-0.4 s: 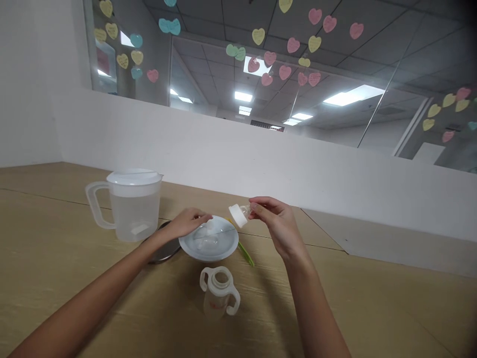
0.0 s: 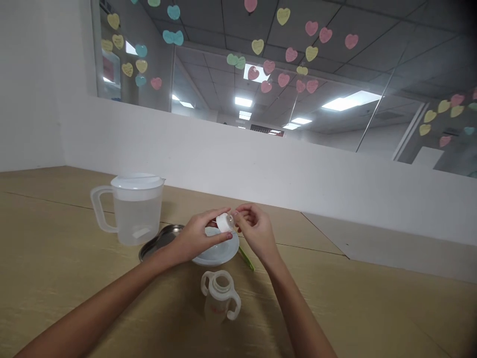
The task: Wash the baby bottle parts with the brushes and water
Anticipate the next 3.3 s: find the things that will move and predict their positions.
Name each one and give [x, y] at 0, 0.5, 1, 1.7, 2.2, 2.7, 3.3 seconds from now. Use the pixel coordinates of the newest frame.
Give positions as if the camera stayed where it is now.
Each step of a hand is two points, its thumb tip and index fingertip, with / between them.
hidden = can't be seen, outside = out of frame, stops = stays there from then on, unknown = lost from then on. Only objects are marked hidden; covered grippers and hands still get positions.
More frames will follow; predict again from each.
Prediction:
white screw collar ring: [224, 224] [220, 226] [214, 232] [206, 236] [198, 238] [198, 244] [199, 243]
clear silicone nipple: [232, 220] [231, 221] [225, 231] [232, 239] [230, 237] [225, 243] [223, 245]
left hand: [233, 235]/[233, 210] [226, 239]/[231, 214] [219, 245]/[230, 220] [207, 248]/[225, 229] [198, 246]/[206, 233] [198, 250]/[200, 243] [203, 248]/[206, 238]
right hand: [233, 212]/[236, 215] [225, 220]/[227, 233] [222, 227]/[220, 238] [228, 233]/[233, 250] [230, 240]/[229, 239] [225, 248]/[225, 242] [230, 247]/[226, 245]

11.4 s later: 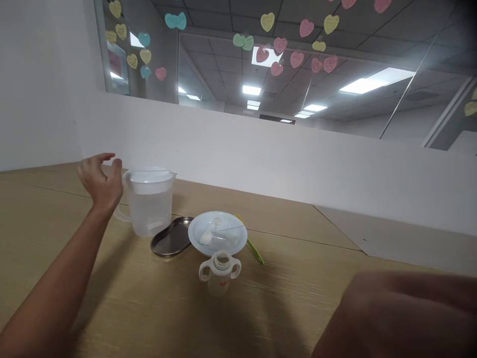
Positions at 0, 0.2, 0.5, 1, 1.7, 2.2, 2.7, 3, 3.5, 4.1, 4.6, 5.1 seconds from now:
weighted bottle straw with disc: [216, 225] [216, 225] [216, 225] [216, 225] [216, 225] [216, 225] [218, 220] [219, 218] [206, 193] [202, 196] [193, 191] [196, 196]
yellow sponge brush with green handle: [250, 244] [250, 244] [250, 244] [250, 244] [250, 244] [255, 233] [260, 223] [259, 217] [237, 210] [226, 203] [219, 207] [223, 209]
left hand: [106, 159]/[119, 176] [144, 158]/[146, 159] [218, 219]/[218, 222] [215, 235]/[214, 235] [212, 237]/[214, 232] [217, 222]/[216, 226] [214, 222]/[218, 216] [217, 221]/[221, 215] [211, 192]/[215, 188] [209, 188]/[208, 195] [203, 185]/[205, 185] [208, 196]/[211, 197]

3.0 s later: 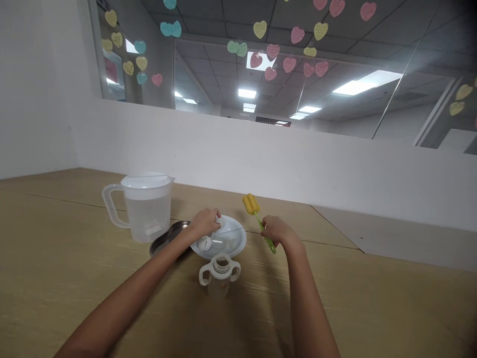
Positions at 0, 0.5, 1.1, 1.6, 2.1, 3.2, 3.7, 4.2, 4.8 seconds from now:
weighted bottle straw with disc: [218, 222] [205, 198] [202, 200] [193, 196] [197, 201] [179, 202] [173, 230] [179, 232] hidden
yellow sponge brush with green handle: [258, 219] [236, 213] [225, 207] [218, 211] [222, 213] [224, 208] stops
left hand: [216, 224]/[220, 218] [210, 196]/[214, 192] [208, 192]/[207, 199] [202, 190]/[204, 189] [207, 200]/[210, 201] [195, 194]/[192, 195] [179, 224]/[183, 223] [187, 230]/[186, 226] [191, 226]/[187, 224]
right hand: [265, 233]/[263, 232] [248, 232]/[247, 237] [234, 219]/[233, 227] [234, 226]/[234, 236] [240, 228]/[239, 237] [245, 223]/[247, 234] [248, 222]/[243, 230] stops

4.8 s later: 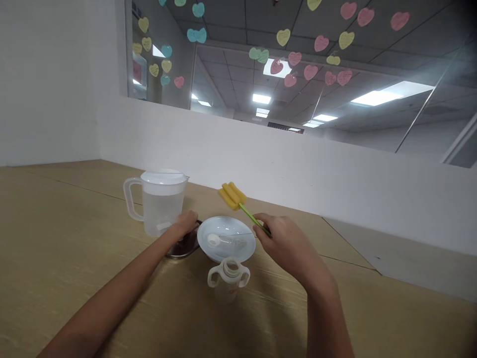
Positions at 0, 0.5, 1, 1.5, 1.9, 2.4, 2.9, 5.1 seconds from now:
clear plastic bottle cap: [226, 243] [226, 243] [227, 226] [228, 207] [221, 188] [234, 198] [234, 213] hidden
yellow sponge brush with green handle: [245, 210] [249, 207] [249, 207] [255, 205] [247, 214] [254, 206] [256, 220] [258, 193]
left hand: [200, 224]/[197, 222] [217, 218]/[215, 218] unknown
right hand: [260, 226]/[254, 234] [265, 226]/[258, 232] [265, 226]/[260, 235] [271, 224]/[267, 234] [269, 226]/[259, 233] [272, 217]/[259, 213] [275, 227]/[263, 224] [277, 208]/[267, 200]

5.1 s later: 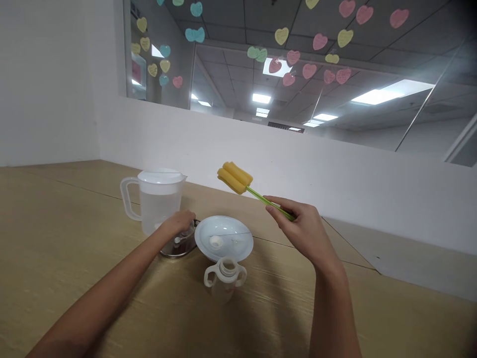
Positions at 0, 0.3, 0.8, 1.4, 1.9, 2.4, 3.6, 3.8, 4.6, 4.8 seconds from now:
clear silicone nipple: [237, 243] [237, 243] [237, 243] [234, 240] [232, 238] [205, 183] [203, 198] [204, 199] [217, 192] [215, 189]
yellow sponge brush with green handle: [253, 192] [254, 192] [256, 190] [251, 192] [257, 190] [256, 198] [253, 213] [254, 215] [257, 217] [255, 213]
right hand: [271, 207]/[262, 199] [271, 208]/[262, 199] [272, 207]/[265, 200] [266, 206]/[259, 199] [271, 205]/[265, 199] [276, 217]/[265, 209] [273, 225]/[261, 218] [273, 227]/[261, 225] [276, 228]/[263, 230] [281, 228]/[266, 224]

